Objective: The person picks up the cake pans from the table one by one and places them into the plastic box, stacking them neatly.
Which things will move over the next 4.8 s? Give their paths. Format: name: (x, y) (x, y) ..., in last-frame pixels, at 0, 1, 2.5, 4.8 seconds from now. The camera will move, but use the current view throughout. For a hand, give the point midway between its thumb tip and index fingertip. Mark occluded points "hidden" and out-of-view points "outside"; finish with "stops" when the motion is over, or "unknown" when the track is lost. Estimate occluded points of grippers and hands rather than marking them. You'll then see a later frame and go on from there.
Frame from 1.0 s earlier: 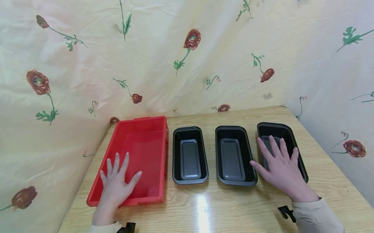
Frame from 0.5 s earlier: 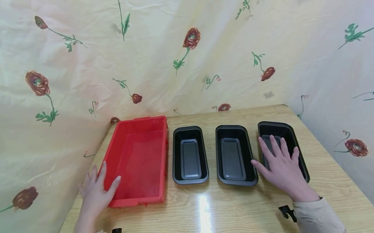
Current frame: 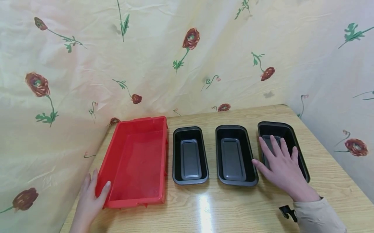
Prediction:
left hand: (109, 175) (103, 181) (103, 181) unknown
right hand: (263, 148) (261, 143) (240, 150) (212, 162)

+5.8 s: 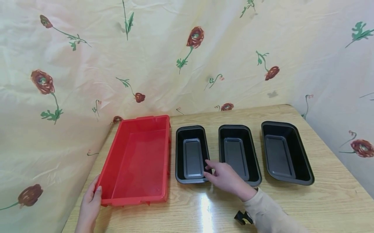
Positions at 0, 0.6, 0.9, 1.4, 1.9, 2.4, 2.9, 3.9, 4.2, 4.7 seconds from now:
right hand: (210, 166) (207, 170) (205, 171) (204, 171) (213, 162) (215, 166) (214, 170) (215, 163) stops

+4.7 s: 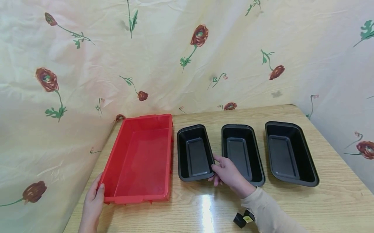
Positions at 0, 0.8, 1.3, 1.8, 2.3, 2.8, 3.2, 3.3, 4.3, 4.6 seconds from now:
small black loaf pan: (195, 153) (198, 150) (198, 146) (196, 145) (193, 143) (189, 142) (186, 143) (185, 143) (177, 145) (174, 145)
right hand: (219, 160) (222, 158) (223, 155) (221, 154) (219, 152) (215, 151) (211, 151) (210, 151) (202, 152) (199, 153)

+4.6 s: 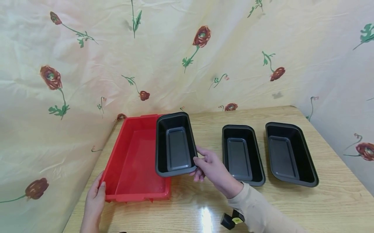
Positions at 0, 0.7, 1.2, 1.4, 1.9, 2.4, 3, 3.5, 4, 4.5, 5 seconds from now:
small black loaf pan: (176, 144) (169, 147) (165, 150) (163, 151) (156, 152) (151, 152) (147, 153) (146, 155) stops
right hand: (200, 152) (192, 154) (187, 155) (184, 156) (177, 157) (171, 157) (165, 158) (161, 161) stops

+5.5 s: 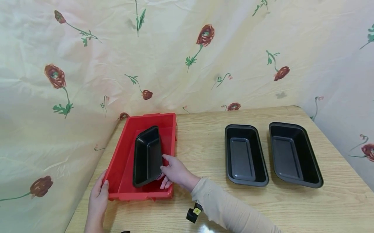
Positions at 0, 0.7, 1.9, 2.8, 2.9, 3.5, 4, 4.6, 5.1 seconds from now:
right hand: (166, 161) (166, 164) (169, 167) (187, 164) (190, 163) (208, 163) (225, 164) (239, 163) (252, 163)

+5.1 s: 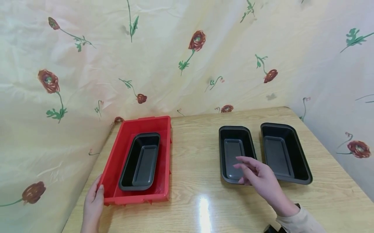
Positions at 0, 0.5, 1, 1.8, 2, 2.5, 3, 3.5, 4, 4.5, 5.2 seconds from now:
right hand: (244, 162) (252, 162) (259, 162) (264, 164) (266, 165) (269, 168) (270, 170) (272, 172) (267, 175) (265, 174) (264, 173)

